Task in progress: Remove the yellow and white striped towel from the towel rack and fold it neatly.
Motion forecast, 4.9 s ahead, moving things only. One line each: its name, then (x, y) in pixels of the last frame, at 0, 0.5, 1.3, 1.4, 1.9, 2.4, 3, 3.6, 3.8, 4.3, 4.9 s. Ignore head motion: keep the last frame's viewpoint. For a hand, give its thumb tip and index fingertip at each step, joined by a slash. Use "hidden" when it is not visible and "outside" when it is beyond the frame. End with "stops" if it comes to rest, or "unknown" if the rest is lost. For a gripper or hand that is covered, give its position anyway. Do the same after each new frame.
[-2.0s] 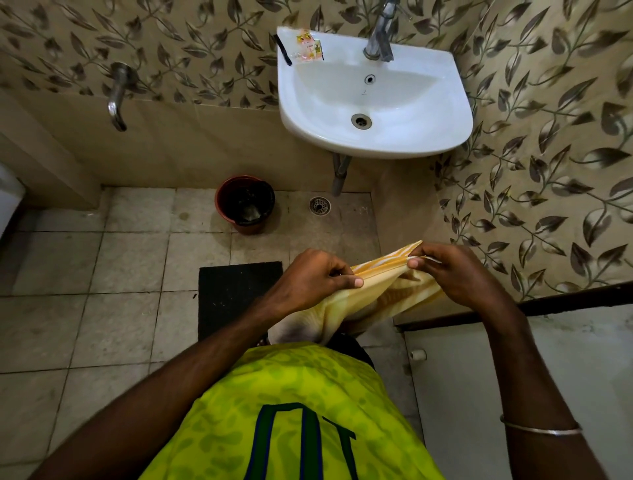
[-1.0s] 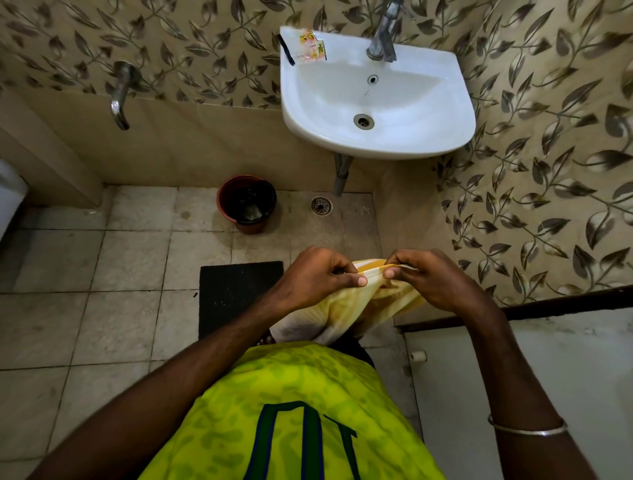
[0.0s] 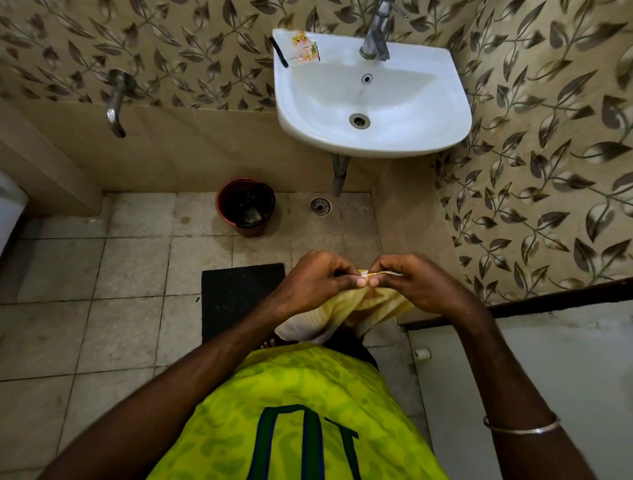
yellow and white striped towel: (351, 307) (355, 297) (349, 302) (351, 298) (358, 296) (353, 311) (362, 302) (355, 314) (356, 311) (360, 310) (355, 312)
right hand: (369, 281)/(367, 281) (401, 259)/(399, 263) (367, 276)/(366, 275) (375, 269)/(375, 270) (401, 260)/(398, 261) (367, 284)/(363, 282) (405, 265)/(406, 269) (369, 288)/(369, 289) (379, 280)/(379, 282) (395, 281)/(386, 274) (385, 277)/(384, 282)

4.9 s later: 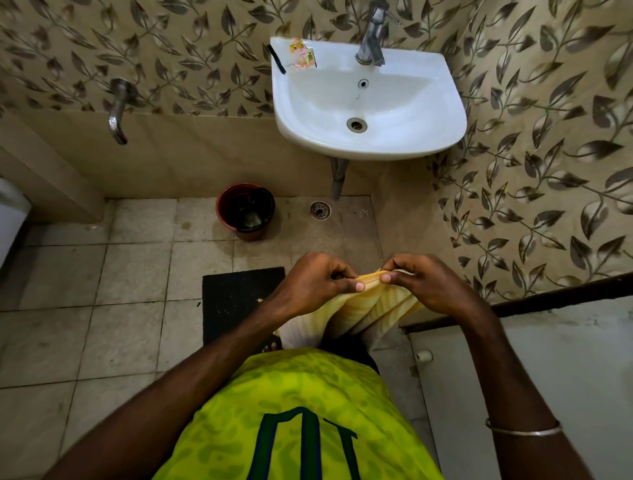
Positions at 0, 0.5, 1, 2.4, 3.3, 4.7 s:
yellow and white striped towel: (353, 311) (352, 315) (350, 310) (354, 306) (350, 303) (338, 282)
left hand: (362, 284)/(359, 281) (364, 286)/(363, 282) (360, 283)/(357, 279) (359, 281)/(357, 280) (360, 280)/(355, 278) (348, 245)/(357, 228)
right hand: (383, 276)/(381, 280) (375, 284)/(362, 267) (382, 274)/(379, 278) (388, 270)/(385, 273) (381, 269)/(379, 273) (361, 254)/(363, 257)

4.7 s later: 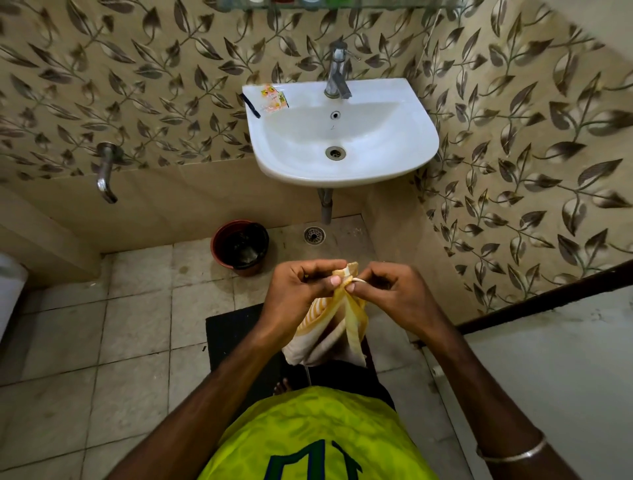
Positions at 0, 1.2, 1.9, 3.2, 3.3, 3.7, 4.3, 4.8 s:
yellow and white striped towel: (331, 319) (311, 304) (297, 312) (320, 296) (326, 298) (333, 303) (329, 297) (330, 294)
left hand: (336, 281)/(343, 262) (296, 243)/(306, 226) (288, 235)/(293, 227) (323, 263)/(332, 240) (330, 256)/(339, 239) (340, 249)/(346, 243) (349, 263)/(338, 246) (331, 246)/(327, 241)
right hand: (350, 287)/(352, 290) (312, 256)/(312, 256) (299, 267)/(297, 266) (341, 259)/(326, 254) (350, 259)/(334, 254) (353, 266)/(347, 263) (336, 259)/(334, 262) (348, 269)/(346, 268)

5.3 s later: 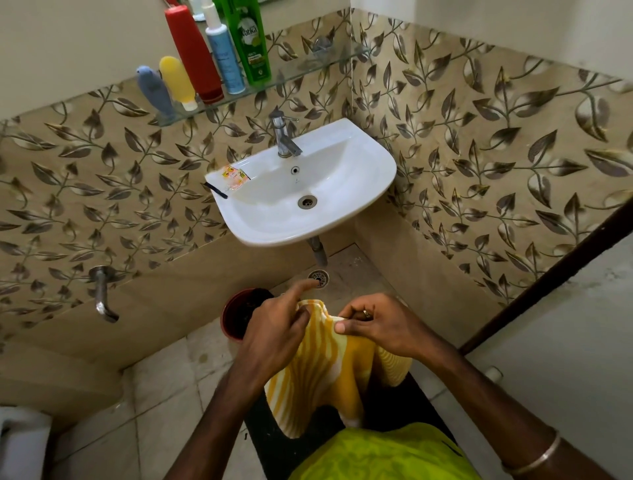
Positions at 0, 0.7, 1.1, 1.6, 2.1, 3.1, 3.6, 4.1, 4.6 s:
yellow and white striped towel: (328, 364) (343, 358) (343, 361) (348, 372) (343, 368) (352, 371) (340, 378) (357, 379) (343, 376)
left hand: (310, 307)/(319, 283) (331, 316)/(326, 315) (324, 313)/(310, 318) (353, 336)/(345, 325) (329, 323)/(324, 318) (336, 323)/(341, 313) (341, 344)/(351, 294) (351, 334)/(353, 323) (331, 331)/(334, 319)
right hand: (337, 325)/(335, 322) (355, 325)/(353, 319) (348, 325)/(347, 321) (346, 326)/(344, 320) (363, 334)/(364, 327) (369, 342)/(368, 332) (351, 346)/(356, 339) (361, 348)/(359, 334) (368, 343)/(368, 333)

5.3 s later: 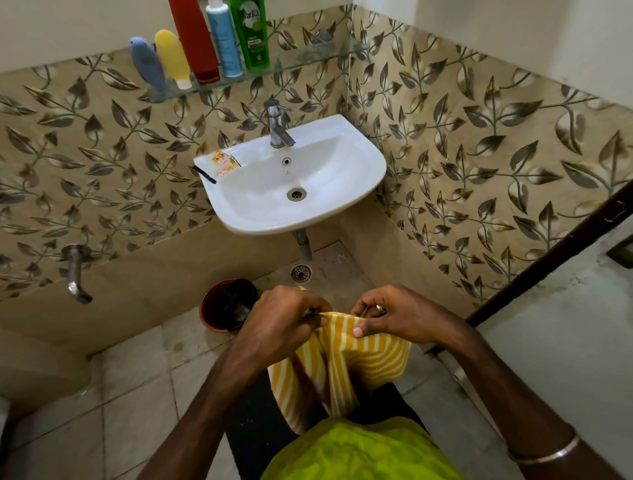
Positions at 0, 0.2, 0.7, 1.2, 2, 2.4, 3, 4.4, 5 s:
yellow and white striped towel: (334, 361) (337, 356) (323, 364) (337, 365) (320, 351) (315, 349) (325, 344) (327, 330) (316, 322)
left hand: (326, 315)/(335, 308) (318, 312)/(328, 305) (327, 332)/(342, 283) (335, 320)/(341, 313) (307, 310)/(312, 304) (301, 305)/(307, 300) (306, 295)/(306, 287) (298, 273)/(299, 260) (295, 251)/(292, 231)
right hand: (352, 331)/(350, 320) (361, 332)/(360, 321) (343, 336)/(347, 325) (357, 333)/(357, 321) (377, 326)/(373, 305) (381, 302)/(377, 294) (377, 305)/(369, 298) (311, 276)/(316, 276) (304, 248)/(316, 252)

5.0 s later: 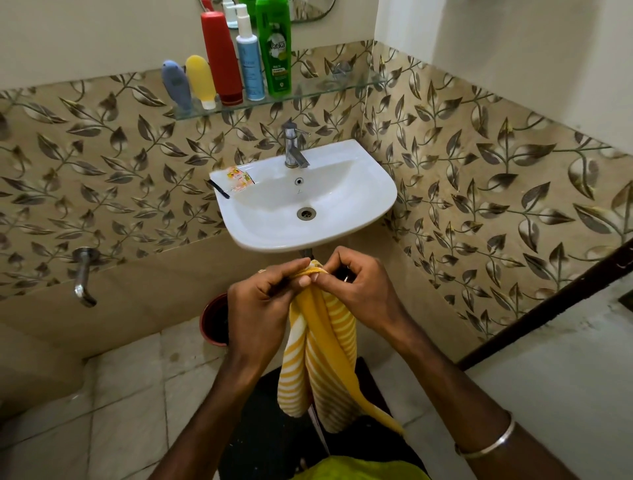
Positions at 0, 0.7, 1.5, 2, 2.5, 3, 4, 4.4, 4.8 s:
yellow and white striped towel: (321, 351) (295, 329) (313, 316) (319, 317) (312, 318) (306, 324) (336, 320) (343, 318) (324, 326)
left hand: (306, 279)/(304, 258) (246, 239)/(252, 224) (212, 271)/(217, 253) (216, 260)/(217, 248) (208, 252)/(209, 241) (219, 258)/(220, 247) (331, 304)/(325, 293) (369, 315)/(344, 281) (320, 274)/(325, 253)
right hand: (313, 274)/(325, 279) (343, 328)/(352, 334) (377, 261)/(377, 249) (378, 254)/(377, 246) (376, 264)/(337, 229) (377, 291)/(318, 277) (309, 242)/(332, 224) (316, 225)/(340, 218) (374, 242)/(372, 212)

